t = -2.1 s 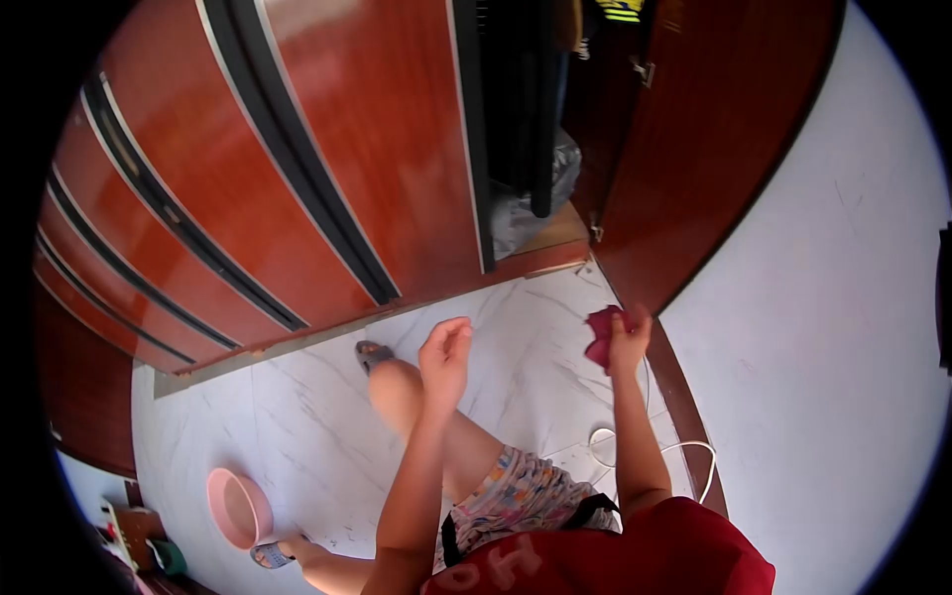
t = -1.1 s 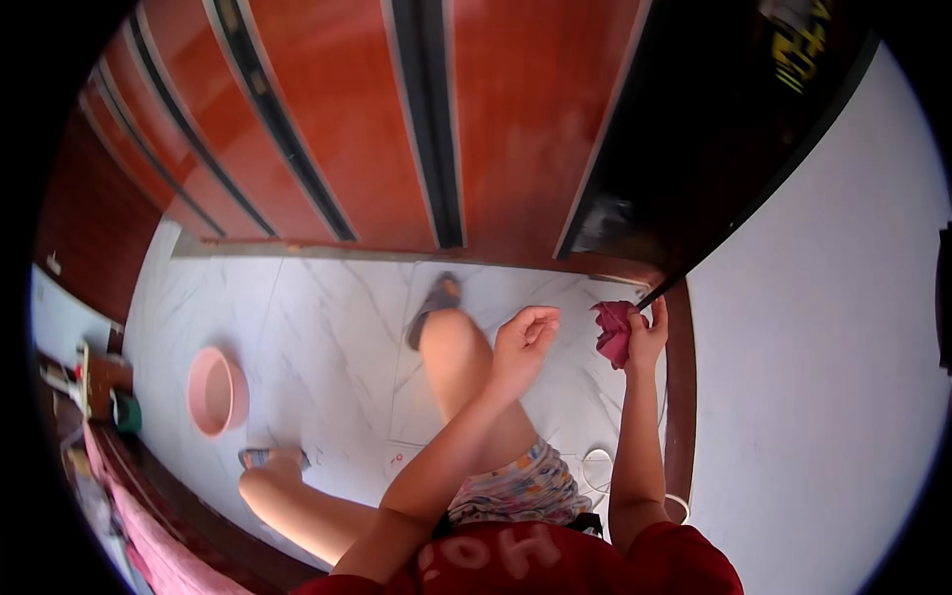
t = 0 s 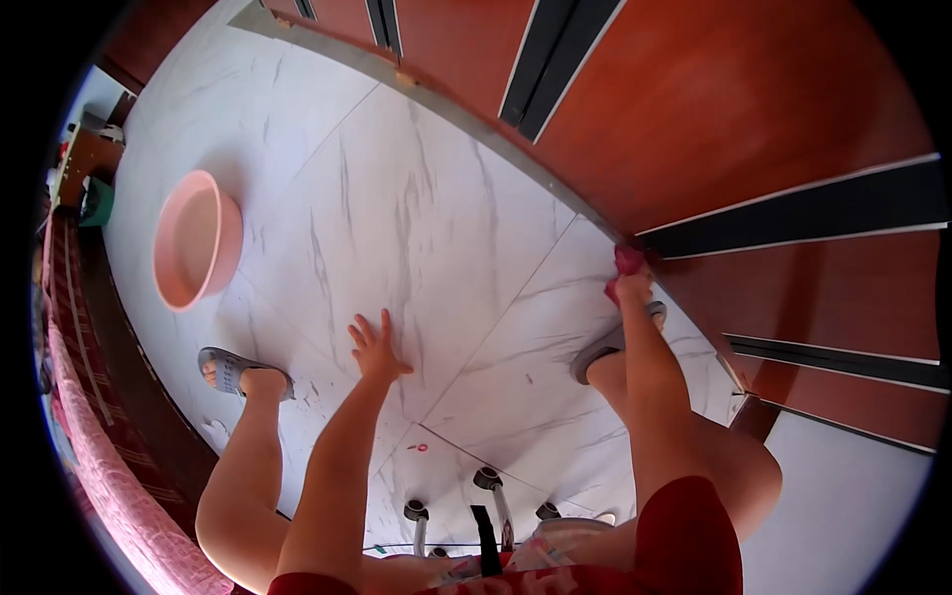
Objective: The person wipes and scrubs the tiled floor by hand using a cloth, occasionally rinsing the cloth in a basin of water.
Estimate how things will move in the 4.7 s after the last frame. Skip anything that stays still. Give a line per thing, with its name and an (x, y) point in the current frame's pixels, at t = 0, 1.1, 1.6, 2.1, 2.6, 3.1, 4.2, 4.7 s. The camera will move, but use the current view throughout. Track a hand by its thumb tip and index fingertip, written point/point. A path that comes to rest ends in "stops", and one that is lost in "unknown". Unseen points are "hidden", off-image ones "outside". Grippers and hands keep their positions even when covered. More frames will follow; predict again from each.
dark pink cloth: (625, 269) (482, 343) (606, 258) (428, 431) (546, 213) (540, 291) (405, 448) (403, 351)
left hand: (410, 372)/(381, 312) (408, 372)/(384, 310) (408, 373)/(384, 309) (408, 373)/(384, 309) (406, 372)/(383, 310) (408, 370)/(384, 310) (384, 460)/(385, 461) (356, 455)/(341, 450)
right hand: (623, 271)/(645, 259) (491, 363)/(491, 349) (608, 279)/(615, 254) (451, 431)/(444, 417) (541, 239)/(547, 223) (540, 317)/(540, 294) (405, 449)/(404, 430) (409, 375)/(401, 355)

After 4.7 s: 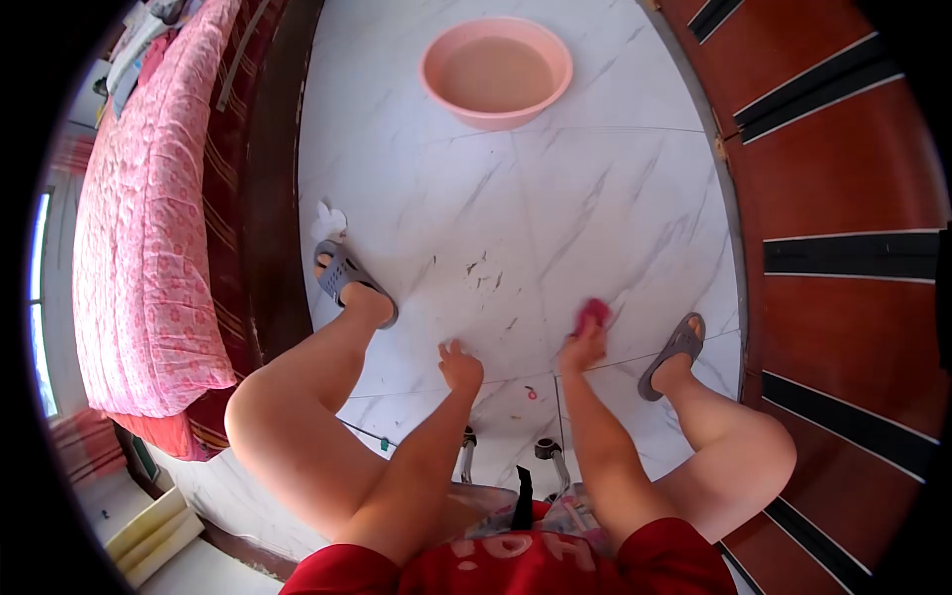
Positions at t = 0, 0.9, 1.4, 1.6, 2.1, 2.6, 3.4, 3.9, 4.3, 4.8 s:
dark pink cloth: (592, 317) (491, 310) (464, 211) (483, 355) (514, 210) (560, 192) (524, 143) (441, 140) (431, 261) (395, 161)
left hand: (469, 358)/(455, 342) (438, 316)/(413, 262) (439, 317)/(414, 264) (438, 317)/(414, 264) (437, 317)/(414, 264) (438, 317)/(414, 263) (433, 312)/(414, 265) (436, 310)/(416, 267) (427, 305)/(412, 267) (328, 280)/(306, 265)
right hand: (577, 336)/(589, 319) (510, 301)/(494, 291) (480, 224)/(464, 212) (494, 363)/(480, 364) (525, 224)/(517, 208) (569, 212)/(562, 193) (524, 161)/(520, 146) (460, 149)/(448, 132) (446, 274)/(426, 266) (400, 169)/(399, 148)

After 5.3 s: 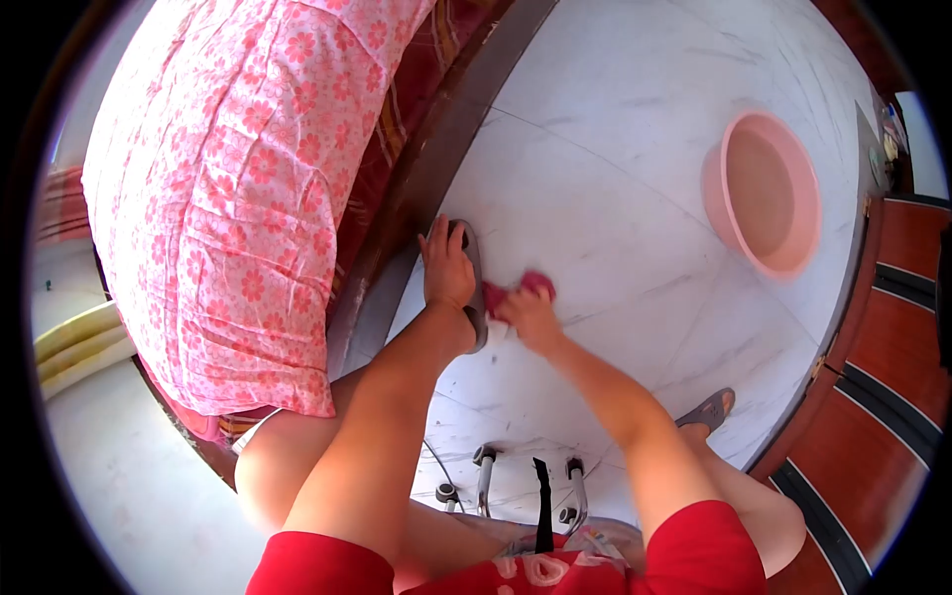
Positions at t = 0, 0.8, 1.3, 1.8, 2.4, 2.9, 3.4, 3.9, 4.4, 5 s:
dark pink cloth: (513, 293) (524, 237) (577, 317) (558, 424) (620, 322) (709, 295) (651, 360) (629, 364) (669, 362) (725, 261)
crumpled white tissue: (498, 326) (558, 502) (558, 502) (558, 502) (558, 502) (558, 502) (558, 502) (558, 502) (558, 502) hidden
left hand: (461, 257)/(460, 227) (461, 255)/(464, 226) (454, 254)/(466, 230) (474, 249)/(484, 227) (483, 247)/(494, 227) (588, 350)/(600, 296) stops
right hand: (512, 317)/(501, 314) (534, 248)/(519, 231) (598, 318)/(588, 304) (560, 424)/(553, 422) (626, 341)/(623, 328) (698, 324)/(717, 301) (660, 374)/(660, 363) (627, 386)/(630, 374) (667, 382)/(674, 375) (731, 272)/(743, 265)

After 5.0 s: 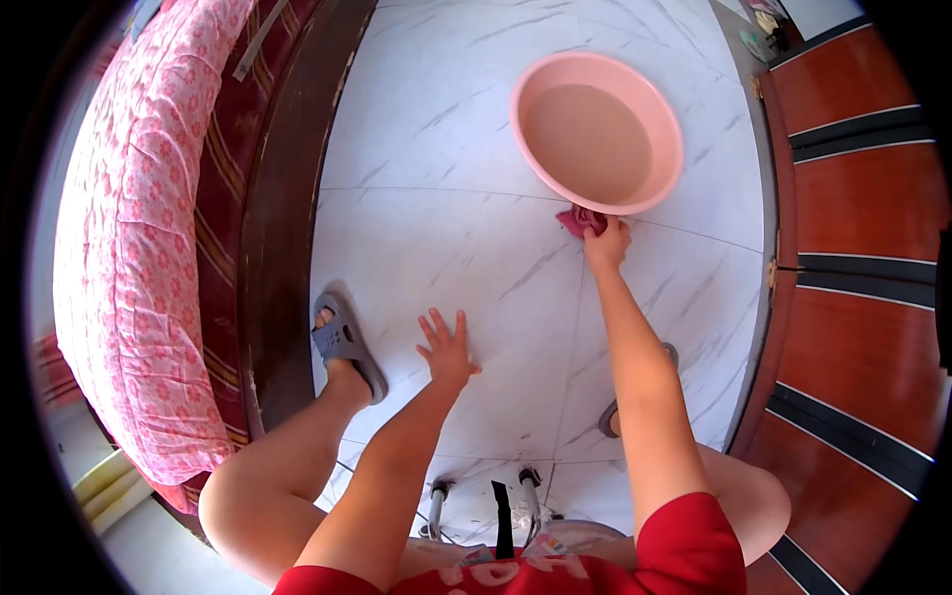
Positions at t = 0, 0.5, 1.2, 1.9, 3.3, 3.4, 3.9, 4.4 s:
dark pink cloth: (582, 222) (604, 239) (479, 147) (509, 360) (553, 269) (553, 290) (531, 397) (522, 448)
pink plastic basin: (597, 132) (597, 132) (597, 132) (597, 132) (591, 167) (589, 182) (574, 286) (570, 330)
right hand: (593, 229)/(605, 216) (607, 258)/(615, 242) (489, 168)/(493, 145) (513, 346)/(504, 347) (588, 241)/(589, 246) (589, 263)/(588, 269) (565, 374)/(563, 375) (553, 432)/(539, 426)

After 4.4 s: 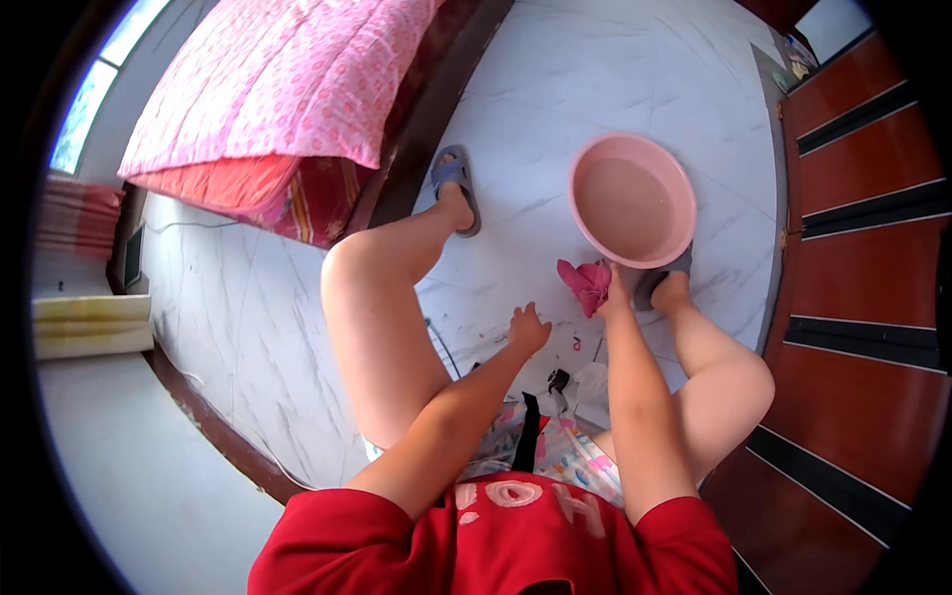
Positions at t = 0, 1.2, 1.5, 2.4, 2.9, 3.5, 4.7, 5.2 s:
dark pink cloth: (586, 283) (567, 287) (612, 275) (452, 311) (434, 203) (531, 183) (530, 268) (475, 344)
left hand: (549, 326)/(530, 304) (487, 368)/(474, 355) (463, 353)/(442, 335) (436, 332)/(402, 294) stops
right hand: (617, 260)/(601, 269) (571, 303)/(579, 291) (599, 294)/(613, 279) (467, 309)/(457, 303) (449, 212)/(443, 207) (544, 199)/(538, 189) (549, 286)/(543, 273) (493, 353)/(485, 343)

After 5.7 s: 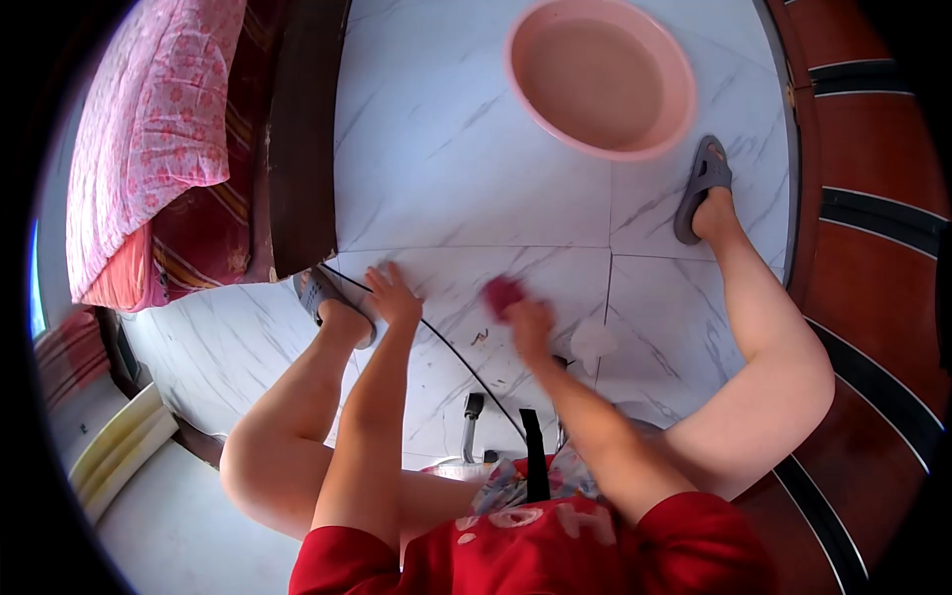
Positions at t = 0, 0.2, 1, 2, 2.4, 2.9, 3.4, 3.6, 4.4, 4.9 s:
dark pink cloth: (504, 296) (475, 305) (557, 212) (601, 175) (563, 202) (502, 278) (517, 345) (521, 343) (586, 332) (692, 199)
pink plastic basin: (599, 77) (599, 77) (599, 77) (600, 75) (576, 95) (507, 161) (496, 175) stops
left hand: (420, 305)/(379, 267) (451, 297)/(415, 253) (450, 300)/(415, 254) (452, 298)/(414, 254) (476, 274)/(436, 255) (528, 340)/(495, 318) (506, 364)/(485, 340) (501, 349)/(507, 346) (581, 356)/(581, 333) (559, 307)/(552, 285)
right hand: (513, 320)/(509, 317) (503, 320)/(492, 307) (576, 240)/(572, 219) (618, 144)/(632, 141) (582, 170)/(592, 171) (515, 244)/(529, 237) (512, 341)/(511, 327) (524, 335)/(522, 323) (577, 337)/(583, 321) (686, 220)/(690, 206)

